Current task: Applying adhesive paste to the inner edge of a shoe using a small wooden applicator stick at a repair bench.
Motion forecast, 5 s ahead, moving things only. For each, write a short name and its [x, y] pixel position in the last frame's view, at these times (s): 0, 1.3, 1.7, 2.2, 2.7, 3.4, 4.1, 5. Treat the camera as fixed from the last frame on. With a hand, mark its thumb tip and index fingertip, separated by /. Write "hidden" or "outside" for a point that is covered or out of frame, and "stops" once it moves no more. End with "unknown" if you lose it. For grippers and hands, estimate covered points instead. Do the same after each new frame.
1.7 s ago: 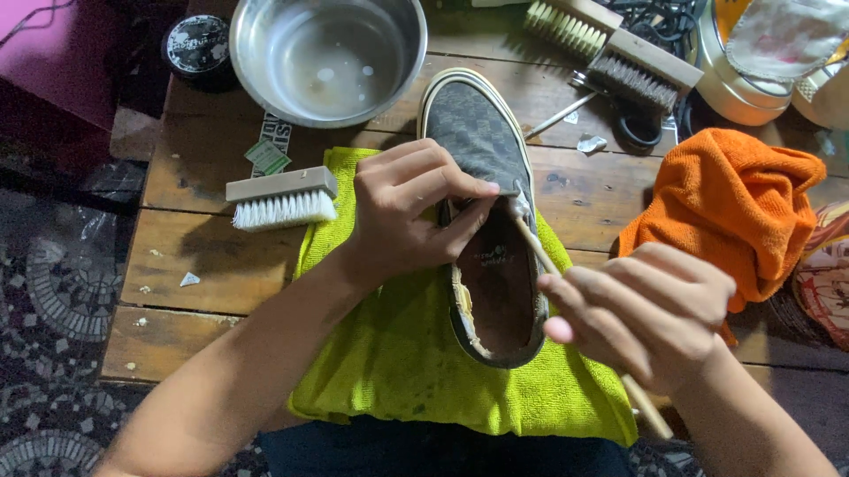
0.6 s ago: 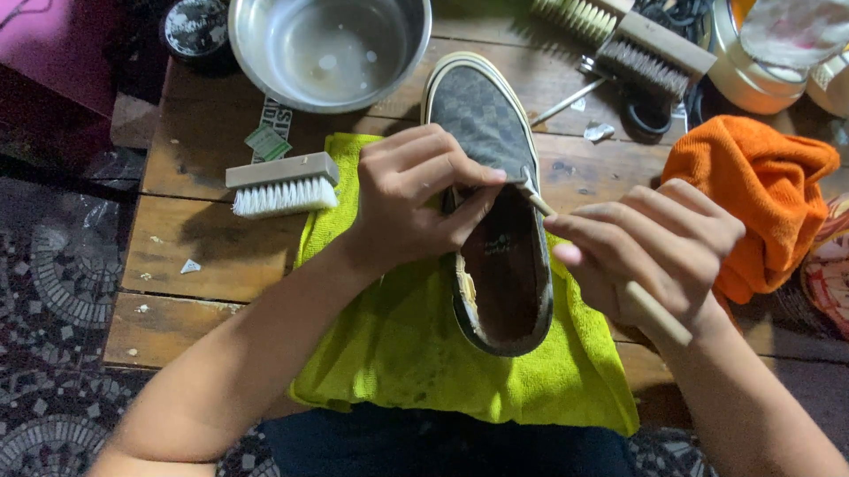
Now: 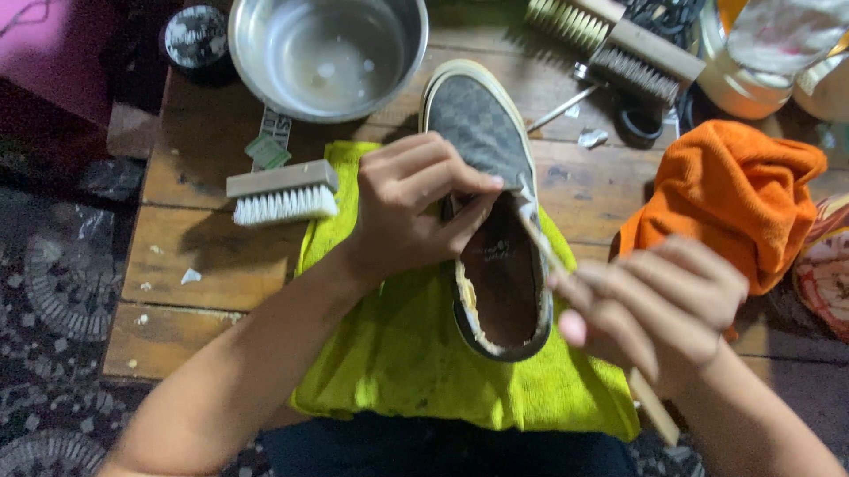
wooden toothbrush with white bristles: [589, 310] [653, 253] [590, 296] [585, 280] [596, 314] [704, 199] [626, 284] [579, 278]
left hand: [507, 182]/[492, 194] [503, 177]/[494, 189] [502, 175]/[492, 188] [503, 178]/[493, 189] [500, 175]/[491, 188] [497, 181]/[507, 162] [507, 180]/[509, 174] [507, 178]/[506, 176]
right hand: [556, 319]/[569, 300] [618, 228]/[618, 201] [560, 279]/[554, 232] [551, 257]/[546, 220] [557, 296]/[547, 256] [658, 206]/[703, 184] [543, 262]/[545, 242] [518, 241]/[535, 223]

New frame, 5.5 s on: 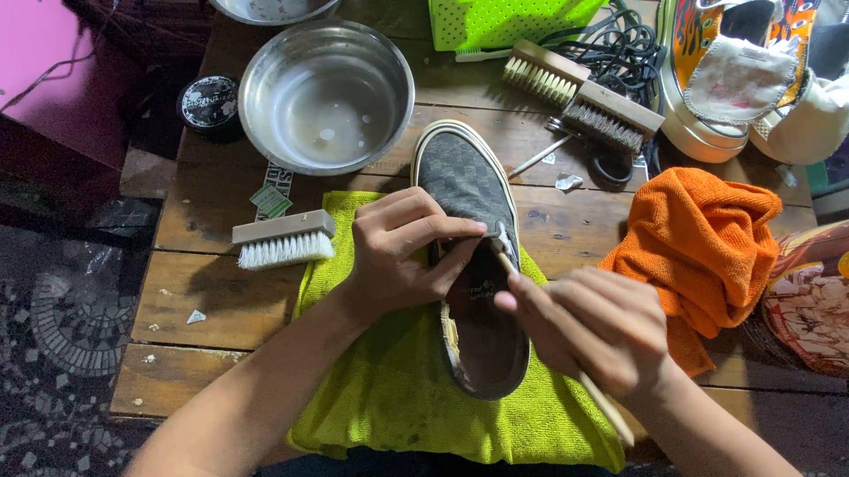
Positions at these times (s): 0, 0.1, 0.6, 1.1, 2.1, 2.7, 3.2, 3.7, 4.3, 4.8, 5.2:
wooden toothbrush with white bristles: [557, 337] [547, 313] [560, 349] [551, 349] [575, 328] [576, 338] [562, 311] [586, 327] [587, 321] [571, 304] [582, 318]
right hand: [498, 293]/[513, 277] [495, 273]/[510, 261] [504, 303]/[517, 289] [504, 297]/[507, 283] [514, 291]/[522, 272] [521, 291]/[529, 281] [504, 269]/[514, 259] [521, 289]/[528, 278] [523, 283]/[532, 274] [509, 274]/[516, 258] [515, 289]/[522, 267]

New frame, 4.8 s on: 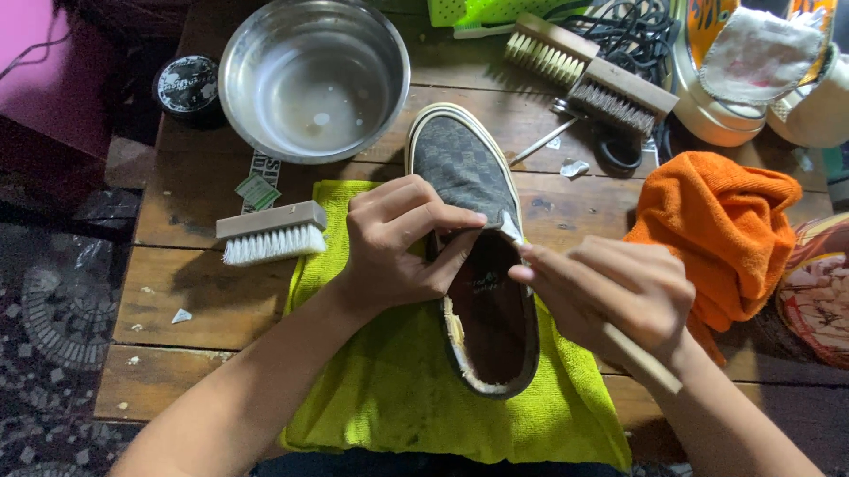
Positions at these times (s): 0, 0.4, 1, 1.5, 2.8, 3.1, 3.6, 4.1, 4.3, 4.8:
wooden toothbrush with white bristles: [582, 302] [594, 319] [597, 293] [716, 226] [587, 329] [582, 331] [598, 313] [574, 321] [590, 313] [579, 357]
left hand: [483, 219]/[481, 223] [486, 223]/[482, 225] [489, 222]/[487, 229] [477, 217]/[470, 225] [485, 218]/[479, 227] [484, 220]/[479, 226] [485, 219]/[477, 225] [506, 234]/[498, 229] [509, 228]/[497, 223] [504, 224]/[499, 218]
right hand: [515, 270]/[522, 252] [521, 286]/[529, 262] [517, 262]/[523, 249] [661, 201]/[666, 191] [530, 324]/[544, 275] [536, 312]/[539, 278] [551, 286]/[555, 267] [524, 314]/[553, 276] [535, 307]/[559, 274] [534, 369]/[541, 316]

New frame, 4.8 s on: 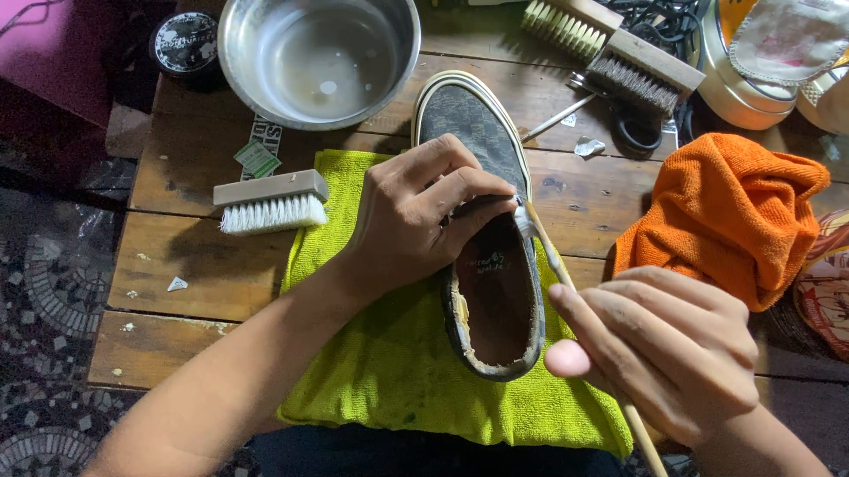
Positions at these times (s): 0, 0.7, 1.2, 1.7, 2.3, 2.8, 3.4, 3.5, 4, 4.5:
wooden toothbrush with white bristles: [590, 338] [674, 332] [644, 308] [610, 313] [605, 314] [613, 283] [635, 251] [638, 240] [596, 304] [602, 323]
right hand: [541, 350]/[551, 295] [608, 347]/[608, 302] [551, 284]/[570, 275] [549, 259]/[557, 248] [545, 261]/[555, 257] [553, 230]/[552, 238] [553, 227]/[555, 219] [559, 220]/[566, 220] [538, 252]/[542, 238] [550, 262]/[550, 260]

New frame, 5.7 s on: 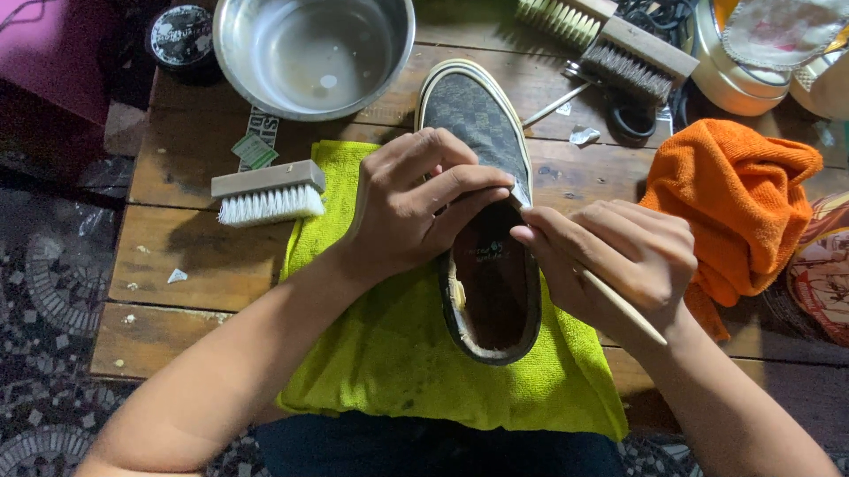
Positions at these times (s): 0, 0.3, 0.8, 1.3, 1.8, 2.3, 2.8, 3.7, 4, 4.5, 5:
wooden toothbrush with white bristles: [580, 269] [583, 275] [588, 309] [581, 280] [605, 308] [597, 273] [589, 271] [608, 300] [603, 304] [599, 267] [672, 300]
right hand: [521, 225]/[528, 217] [523, 226]/[533, 224] [535, 255]/[533, 247] [516, 229]/[525, 227] [537, 262]/[540, 250] [535, 230]/[542, 232] [524, 222]/[534, 226] [542, 257]/[550, 252] [533, 258]/[546, 246] [525, 224]/[534, 215] [569, 258]/[560, 243]

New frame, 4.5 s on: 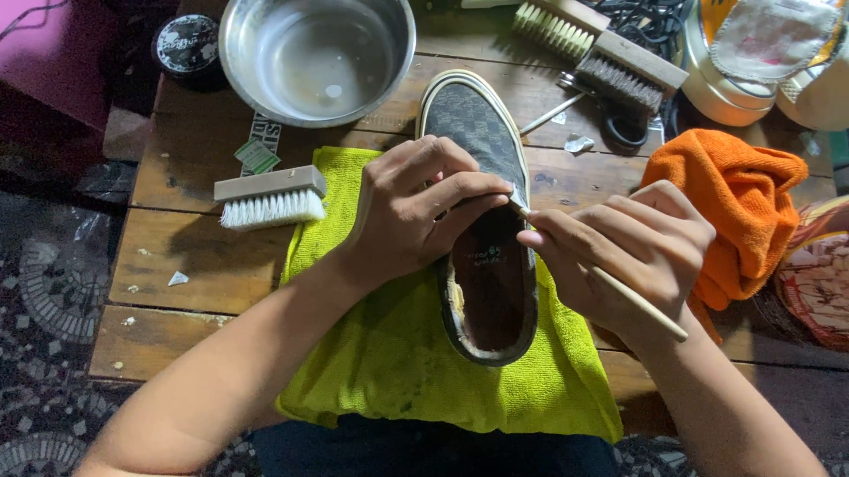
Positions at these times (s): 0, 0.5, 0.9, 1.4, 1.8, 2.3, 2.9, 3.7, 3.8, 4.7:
wooden toothbrush with white bristles: [590, 266] [659, 298] [645, 151] [570, 138] stops
dark checkered slip-on shoe: [480, 217] [482, 219] [483, 220] [493, 221] stops
orange microfiber cloth: [718, 220] [718, 220] [718, 220] [718, 220] [760, 224] [742, 195] [727, 167] [719, 172] [712, 175] [705, 187]
left hand: [501, 192]/[510, 187] [499, 189]/[506, 185] [494, 188]/[495, 181] [497, 189]/[502, 182] [498, 189]/[504, 188] [488, 190]/[489, 196] [489, 243]/[514, 214] [500, 236]/[514, 216] [501, 236]/[514, 216] [478, 244]/[507, 218]
right hand: [521, 229]/[531, 221] [564, 263]/[556, 249] [605, 142]/[602, 136] [643, 234]/[621, 208] [648, 228]/[642, 225] [601, 182]/[609, 184] [561, 186]/[559, 193] [552, 228]/[534, 211] [549, 228]/[536, 210] [555, 219]/[545, 199]

